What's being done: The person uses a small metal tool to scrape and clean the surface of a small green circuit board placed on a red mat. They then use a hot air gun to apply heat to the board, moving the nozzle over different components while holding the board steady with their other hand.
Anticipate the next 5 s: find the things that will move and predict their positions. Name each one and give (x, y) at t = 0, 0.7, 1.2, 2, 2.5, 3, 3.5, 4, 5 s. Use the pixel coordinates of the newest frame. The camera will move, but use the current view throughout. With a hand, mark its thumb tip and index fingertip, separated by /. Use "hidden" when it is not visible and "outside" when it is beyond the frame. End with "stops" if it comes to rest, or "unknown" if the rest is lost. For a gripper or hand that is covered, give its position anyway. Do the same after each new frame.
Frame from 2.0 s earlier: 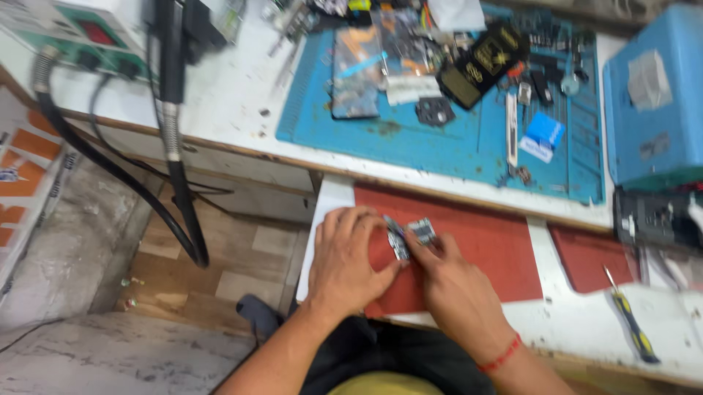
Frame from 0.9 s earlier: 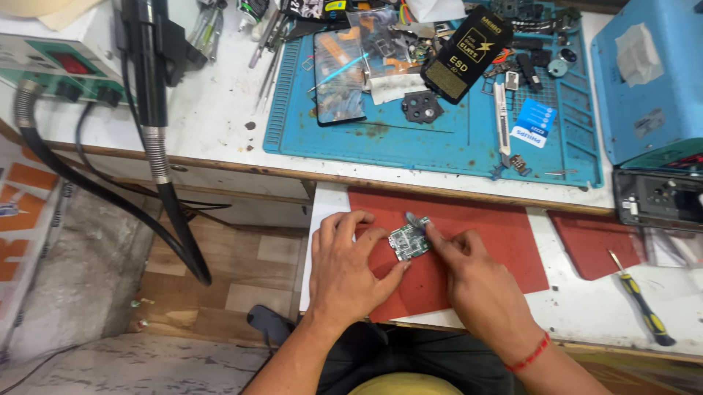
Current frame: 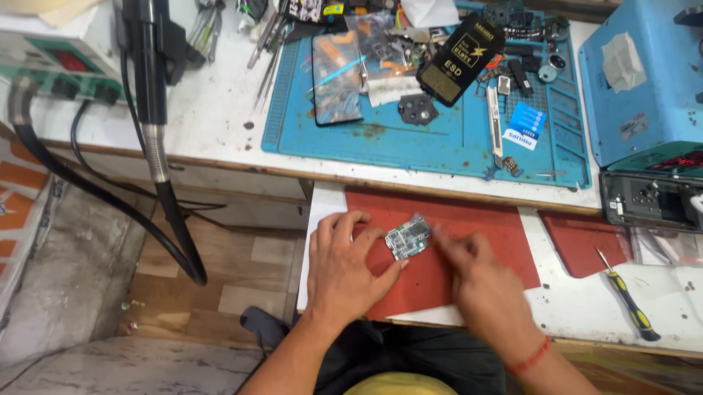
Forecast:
small gray cleaning brush: (423, 223) (417, 216) (404, 242) (425, 211) (426, 219) (422, 251) (414, 222) (422, 227) (420, 227)
right hand: (467, 269)/(437, 226) (457, 258)/(429, 220) (448, 288)/(410, 244) (467, 258)/(442, 215) (466, 276)/(437, 224) (464, 298)/(430, 252) (461, 268)/(426, 229) (461, 278)/(432, 235) (458, 276)/(433, 233)

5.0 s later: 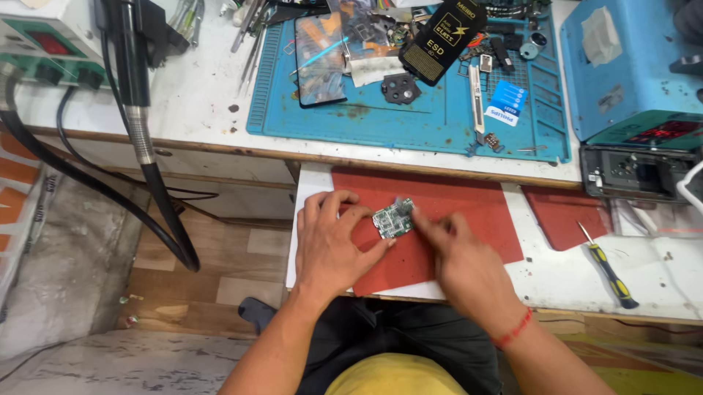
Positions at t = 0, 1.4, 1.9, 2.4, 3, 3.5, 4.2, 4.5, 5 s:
small gray cleaning brush: (405, 206) (397, 226) (390, 228) (408, 207) (397, 202) (408, 204) (404, 211) (406, 207) (397, 217)
right hand: (442, 254)/(418, 213) (445, 267)/(410, 227) (446, 268)/(406, 228) (447, 258)/(419, 209) (439, 255)/(404, 212) (449, 249)/(421, 205) (436, 256)/(416, 216) (449, 254)/(416, 208) (441, 261)/(406, 216)

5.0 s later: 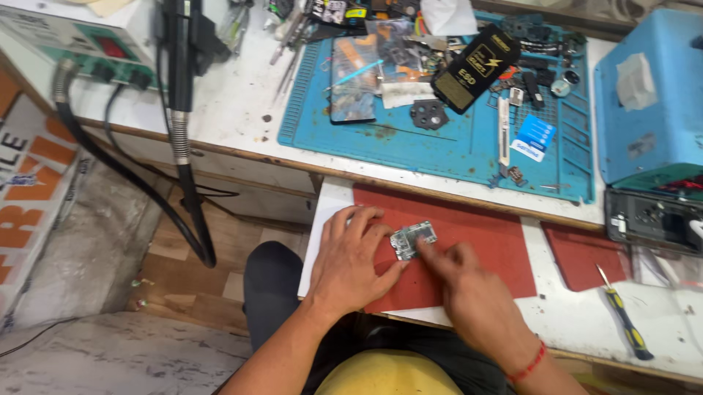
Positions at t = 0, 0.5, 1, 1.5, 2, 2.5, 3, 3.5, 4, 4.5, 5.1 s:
small gray cleaning brush: (413, 238) (405, 240) (402, 240) (414, 247) (404, 251) (413, 242) (423, 236) (419, 237) (435, 225) (423, 231) (429, 225)
right hand: (454, 286)/(421, 238) (444, 281)/(413, 244) (447, 282)/(411, 240) (462, 298)/(423, 249) (452, 298)/(413, 250) (455, 288)/(423, 249) (466, 284)/(437, 240) (462, 284)/(427, 239) (474, 274)/(444, 228) (460, 274)/(432, 235) (465, 267)/(441, 230)

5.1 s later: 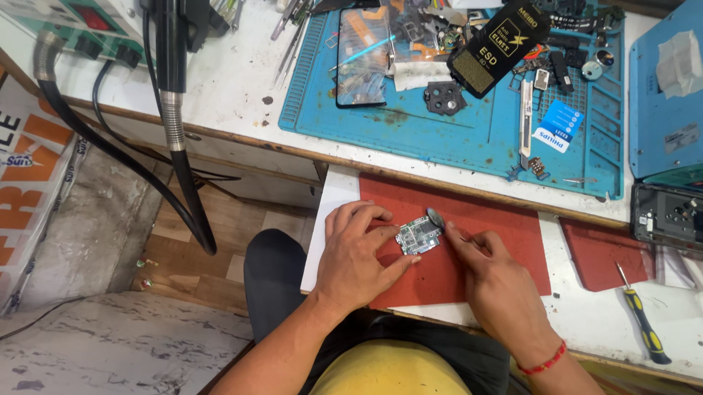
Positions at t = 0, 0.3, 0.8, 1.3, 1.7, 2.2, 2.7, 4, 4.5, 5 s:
small gray cleaning brush: (437, 219) (424, 224) (412, 239) (419, 252) (431, 225) (423, 219) (417, 245) (408, 245) stops
left hand: (414, 262)/(396, 234) (414, 261)/(396, 231) (414, 262)/(394, 216) (412, 264)/(393, 219) (409, 266)/(392, 230) (411, 265)/(391, 227) (410, 263)/(395, 233) (408, 272)/(394, 235) (408, 271)/(393, 236) (409, 266)/(396, 230)
right hand: (473, 264)/(450, 225) (465, 271)/(434, 228) (460, 283)/(422, 246) (463, 299)/(427, 252) (467, 274)/(440, 230) (460, 275)/(433, 224) (464, 298)/(428, 249) (448, 286)/(417, 252) (452, 284)/(418, 249) (457, 287)/(423, 242)

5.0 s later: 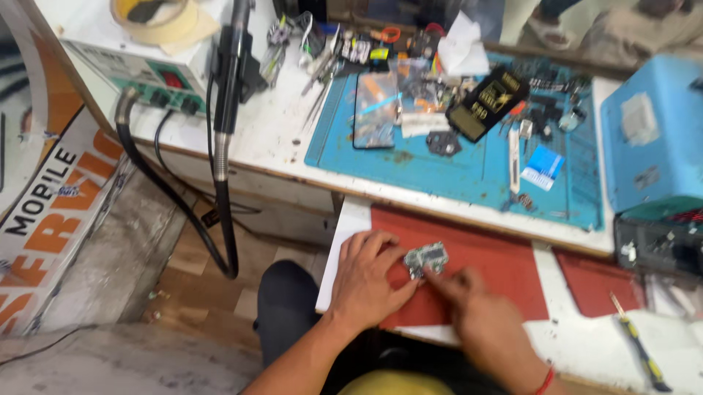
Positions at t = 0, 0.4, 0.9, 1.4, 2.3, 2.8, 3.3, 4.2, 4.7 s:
small gray cleaning brush: (417, 264) (422, 261) (412, 270) (413, 263) (419, 262) (422, 258) (427, 250) (426, 259) (447, 256)
small green circuit board: (426, 259) (425, 260) (428, 260) (428, 253) (434, 250) (437, 248) (436, 248) (435, 254) (436, 259)
right hand: (460, 308)/(428, 265) (464, 303)/(431, 262) (456, 310)/(424, 274) (458, 305)/(425, 265) (465, 301)/(431, 264) (467, 292)/(438, 258) (465, 294)/(436, 259) (468, 298)/(438, 256) (482, 304)/(456, 260)

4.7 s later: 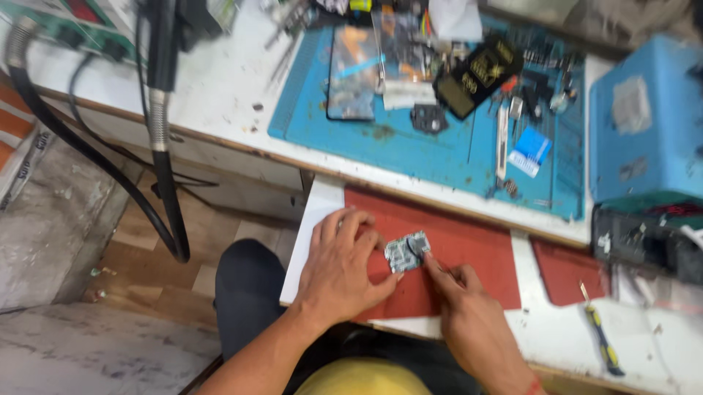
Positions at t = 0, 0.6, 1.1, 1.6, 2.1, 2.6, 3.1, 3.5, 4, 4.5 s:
small gray cleaning brush: (417, 246) (406, 251) (401, 252) (411, 259) (402, 251) (414, 226) (388, 241) (388, 246) (400, 260) (400, 249)
left hand: (394, 275)/(376, 243) (395, 276)/(375, 246) (392, 276)/(377, 244) (394, 279)/(379, 237) (394, 280)/(376, 248) (390, 294)/(391, 268) (394, 296)/(393, 272) (393, 289)/(390, 270) (397, 283)/(380, 242) (396, 280)/(380, 242)
right hand: (451, 296)/(427, 250) (448, 297)/(422, 250) (438, 300)/(409, 257) (449, 305)/(420, 257) (436, 296)/(413, 250) (444, 281)/(420, 236) (430, 288)/(405, 242) (434, 292)/(404, 247) (443, 311)/(410, 260) (446, 289)/(421, 245)

